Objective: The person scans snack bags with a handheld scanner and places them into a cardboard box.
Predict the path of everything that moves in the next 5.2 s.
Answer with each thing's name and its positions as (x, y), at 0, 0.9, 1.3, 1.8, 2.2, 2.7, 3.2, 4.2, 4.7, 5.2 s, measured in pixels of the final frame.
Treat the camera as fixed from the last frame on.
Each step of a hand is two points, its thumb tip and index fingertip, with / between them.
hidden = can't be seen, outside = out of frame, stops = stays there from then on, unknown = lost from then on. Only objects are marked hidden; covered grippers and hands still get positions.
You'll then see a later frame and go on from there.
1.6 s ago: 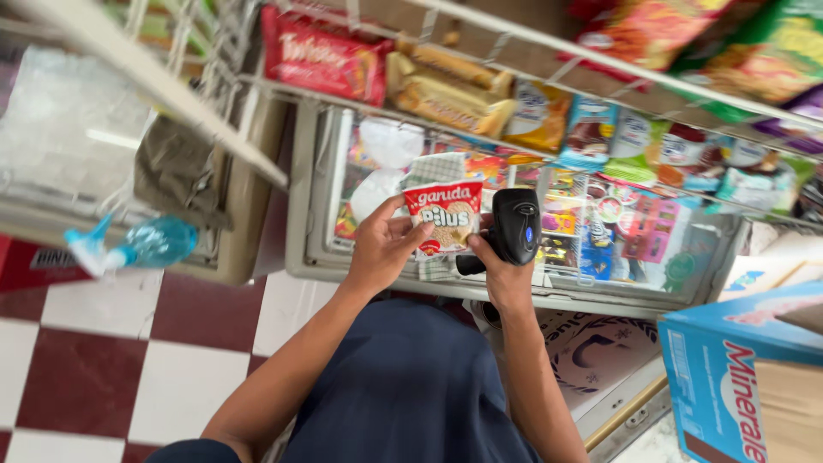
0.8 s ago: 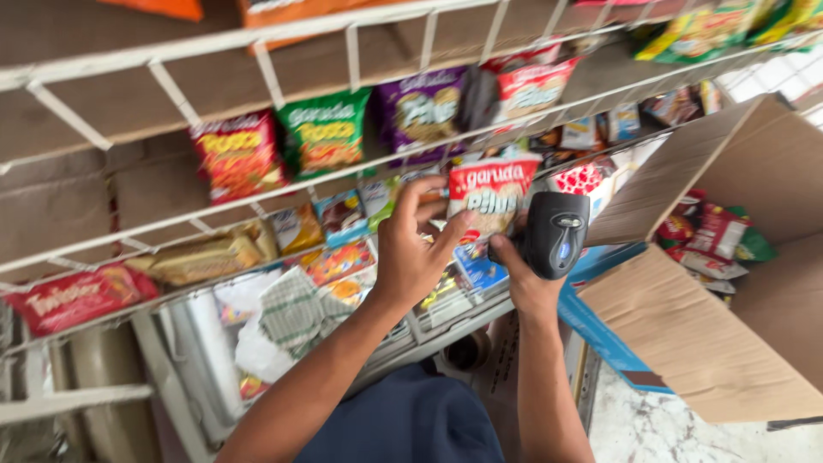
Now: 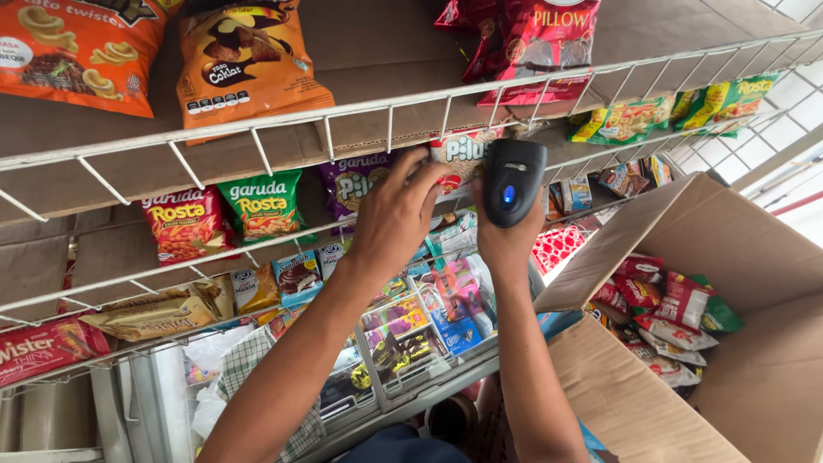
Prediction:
black handheld barcode scanner: (512, 183) (508, 194) (557, 209) (572, 197) (533, 179) (510, 162) (508, 165) (725, 421) outside (672, 462)
red and white Pilus snack bag: (463, 156) (471, 152) (518, 153) (542, 147) (496, 142) hidden hidden hidden hidden hidden
left hand: (437, 190)/(446, 170) (452, 196)/(452, 186) (514, 214)/(521, 194) (528, 227)/(531, 182) (483, 207)/(491, 172) (467, 205)/(473, 167) (471, 208)/(475, 177) (663, 402)/(661, 381) (642, 443)/(618, 433) (633, 392)/(626, 384)
right hand: (476, 182)/(499, 175) (480, 199)/(500, 183) (518, 202)/(542, 191) (523, 195)/(542, 191) (513, 188)/(545, 158) (494, 183)/(519, 158) (486, 182)/(512, 160) (731, 461)/(740, 409) outside/(664, 461) outside/(683, 441)

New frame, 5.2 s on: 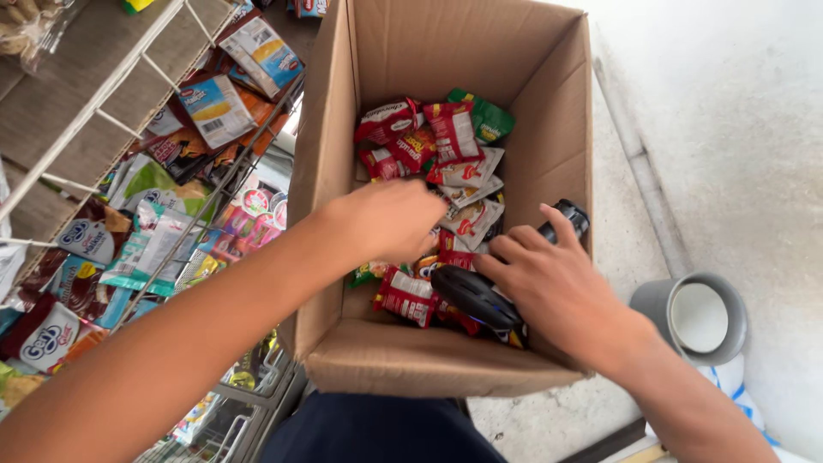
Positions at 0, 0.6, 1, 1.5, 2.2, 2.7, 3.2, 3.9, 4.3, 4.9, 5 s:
black handheld barcode scanner: (481, 298) (470, 300) (468, 294) (474, 297) outside outside outside outside outside outside outside
green and white Pilus snack bag: hidden hidden hidden hidden (235, 340) outside outside outside outside outside outside
red and white Pilus snack bag: hidden hidden hidden (512, 169) hidden outside outside outside stops
left hand: (424, 240)/(418, 231) (463, 232)/(486, 196) (476, 195)/(479, 183) (471, 166)/(475, 167) (151, 423)/(123, 399) outside outside outside outside outside outside
right hand: (515, 285)/(483, 265) (490, 284)/(479, 275) (491, 276)/(473, 265) (507, 302)/(473, 266) outside outside outside outside outside outside outside

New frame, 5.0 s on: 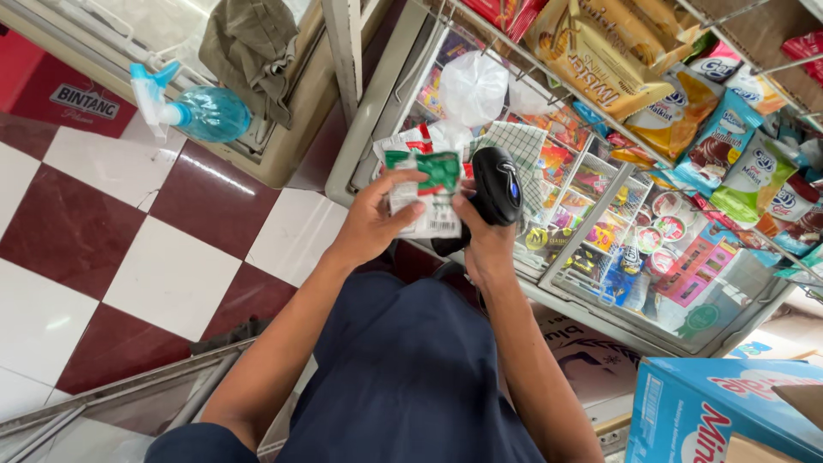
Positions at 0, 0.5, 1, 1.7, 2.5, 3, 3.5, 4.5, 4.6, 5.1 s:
black handheld barcode scanner: (496, 186) (497, 191) (488, 194) (497, 186) (498, 177) (447, 226) (470, 216) (622, 231) (643, 239) (774, 324)
green and white Pilus snack bag: (424, 193) (420, 176) (421, 180) (430, 198) (425, 189) (385, 152) (394, 161) (559, 192) (561, 196) (769, 275)
left hand: (424, 210)/(428, 182) (424, 218)/(419, 169) (430, 199)/(414, 148) (423, 186)/(422, 155) (437, 211)/(419, 160) (401, 174)/(375, 136) (402, 171)/(382, 137) (543, 205)/(546, 185) (544, 197)/(549, 191) (721, 285)/(736, 217)
right hand: (456, 199)/(471, 181) (448, 212)/(466, 185) (444, 218)/(462, 190) (457, 199)/(476, 175) (458, 187)/(474, 171) (425, 241)/(435, 240) (438, 232)/(444, 226) (572, 226)/(576, 212) (595, 227)/(609, 217) (709, 297)/(747, 294)

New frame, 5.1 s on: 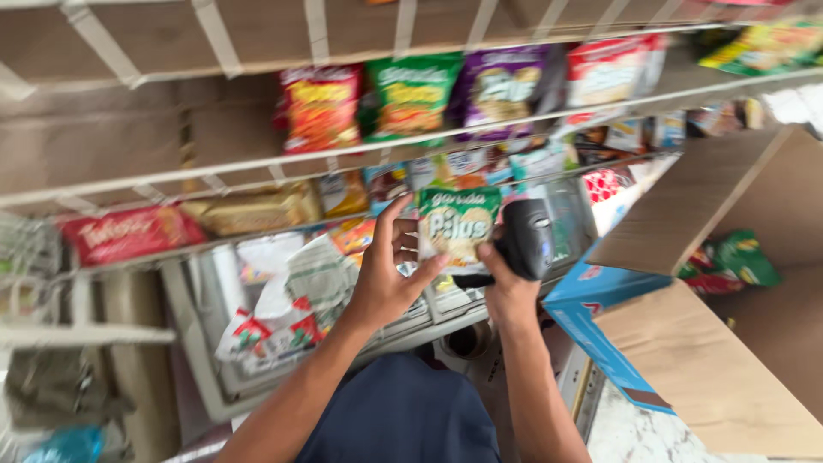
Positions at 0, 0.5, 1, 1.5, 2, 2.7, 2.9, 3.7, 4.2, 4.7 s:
black handheld barcode scanner: (525, 239) (624, 216) (580, 190) (621, 178) (742, 188) (754, 75) (722, 87) (592, 245) (437, 313) (329, 332)
green and white Pilus snack bag: (458, 228) (568, 181) (514, 147) (572, 134) (767, 121) (720, 58) (717, 42) (679, 89) hidden hidden
left hand: (440, 255)/(416, 204) (529, 218)/(531, 193) (499, 190)/(497, 158) (520, 181)/(532, 159) (652, 196)/(678, 170) (648, 159)/(668, 90) (654, 148)/(660, 82) (554, 248)/(569, 209) (340, 321)/(338, 317) (251, 334)/(216, 315)
right hand: (478, 252)/(497, 231) (571, 213)/(596, 202) (522, 195)/(546, 177) (574, 179)/(593, 172) (722, 221)/(758, 166) (725, 102)/(762, 64) (707, 121)/(735, 72) (594, 269)/(592, 207) (460, 328)/(427, 291) (316, 361)/(322, 353)

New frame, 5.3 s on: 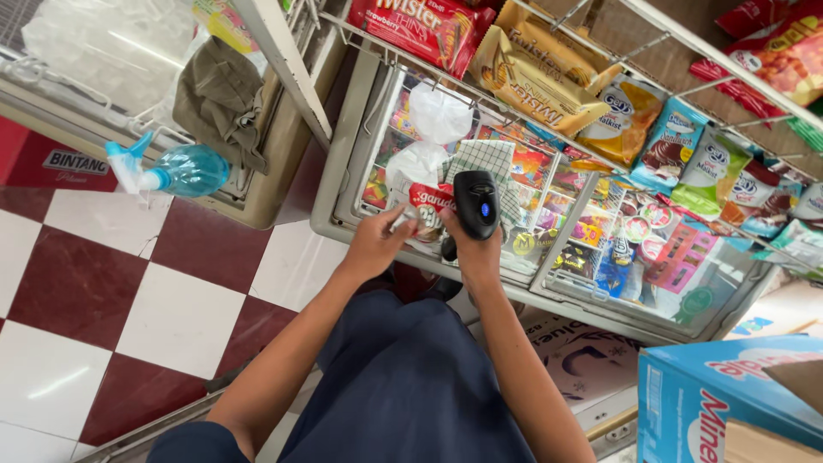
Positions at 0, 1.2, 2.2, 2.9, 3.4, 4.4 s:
black handheld barcode scanner: (476, 205) (512, 231) (549, 245) (536, 275) (555, 287) (822, 342)
red and white Pilus snack bag: (431, 210) (461, 210) (479, 216) (495, 194) (522, 205) (786, 248)
left hand: (412, 223)/(404, 205) (449, 212)/(448, 208) (476, 220)/(484, 224) (508, 212)/(501, 198) (531, 225)/(526, 208) (766, 282)/(788, 275)
right hand: (443, 214)/(451, 204) (471, 235)/(488, 219) (514, 243)/(523, 234) (514, 283)/(516, 283) (529, 292)/(533, 292) (771, 314)/(791, 301)

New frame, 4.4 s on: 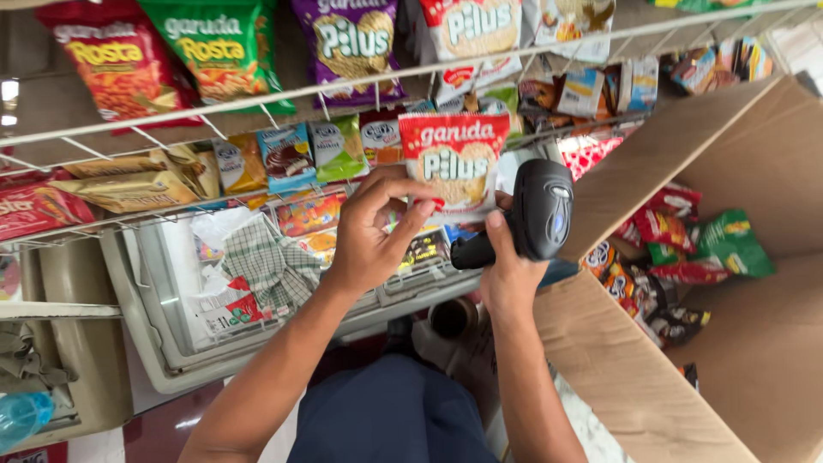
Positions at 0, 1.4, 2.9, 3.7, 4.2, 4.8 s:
black handheld barcode scanner: (540, 211) (499, 115) (471, 72) (469, 81) (439, 217) (274, 306)
red and white Pilus snack bag: (453, 163) (471, 17) outside outside hidden hidden
left hand: (431, 209)/(434, 195) (424, 101)/(418, 58) (442, 128)/(429, 33) (436, 111)/outside (365, 217)/(360, 200) (210, 327)/(166, 322)
right hand: (491, 215)/(505, 193) (468, 95)/(493, 73) (454, 101)/(472, 67) (427, 97)/(459, 57) (391, 211)/(402, 187) (258, 329)/(258, 313)

